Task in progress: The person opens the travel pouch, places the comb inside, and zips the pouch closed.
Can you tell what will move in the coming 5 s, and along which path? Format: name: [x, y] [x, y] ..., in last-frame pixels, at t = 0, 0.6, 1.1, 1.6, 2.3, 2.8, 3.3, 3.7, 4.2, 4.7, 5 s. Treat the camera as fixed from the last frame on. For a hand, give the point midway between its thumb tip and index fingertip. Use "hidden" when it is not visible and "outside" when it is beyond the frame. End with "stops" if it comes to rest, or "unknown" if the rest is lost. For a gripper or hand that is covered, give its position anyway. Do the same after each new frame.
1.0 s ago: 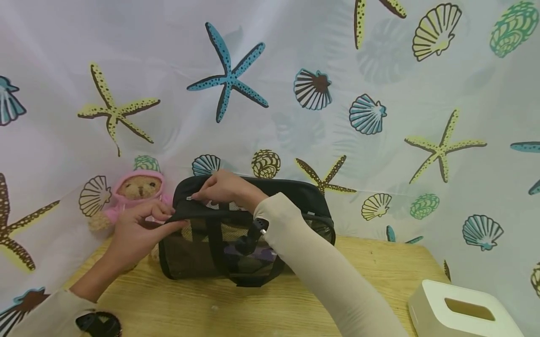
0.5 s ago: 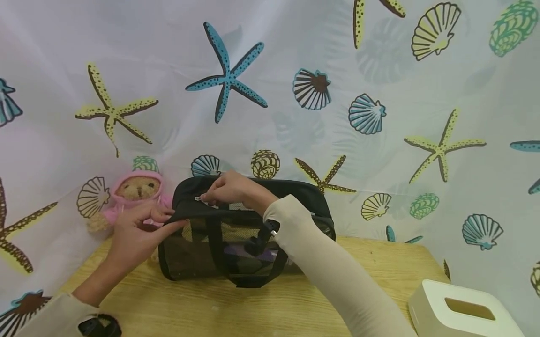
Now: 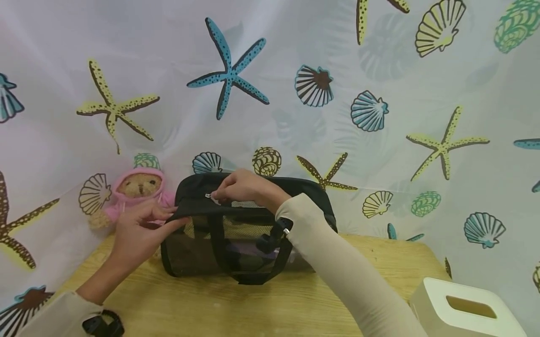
right hand: [206, 195] [219, 193] [232, 192] [239, 192] [261, 192] [280, 193] [294, 196] [307, 200] [314, 205] [317, 208] [320, 212]

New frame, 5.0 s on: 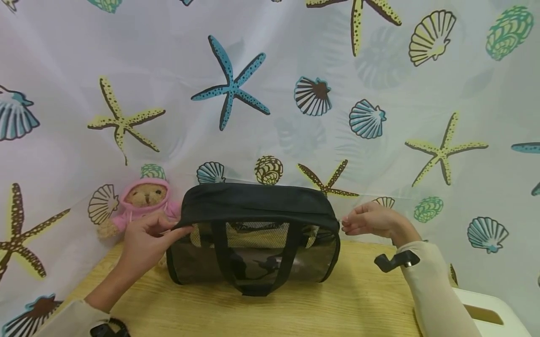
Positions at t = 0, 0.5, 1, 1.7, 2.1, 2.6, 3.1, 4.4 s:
left hand: [177, 226] [178, 224] [180, 223] [179, 219] [178, 221] [225, 267] [232, 289] [234, 298]
right hand: [322, 218] [323, 227] [318, 232] [320, 229] [324, 218] [307, 255] [308, 274] [304, 293]

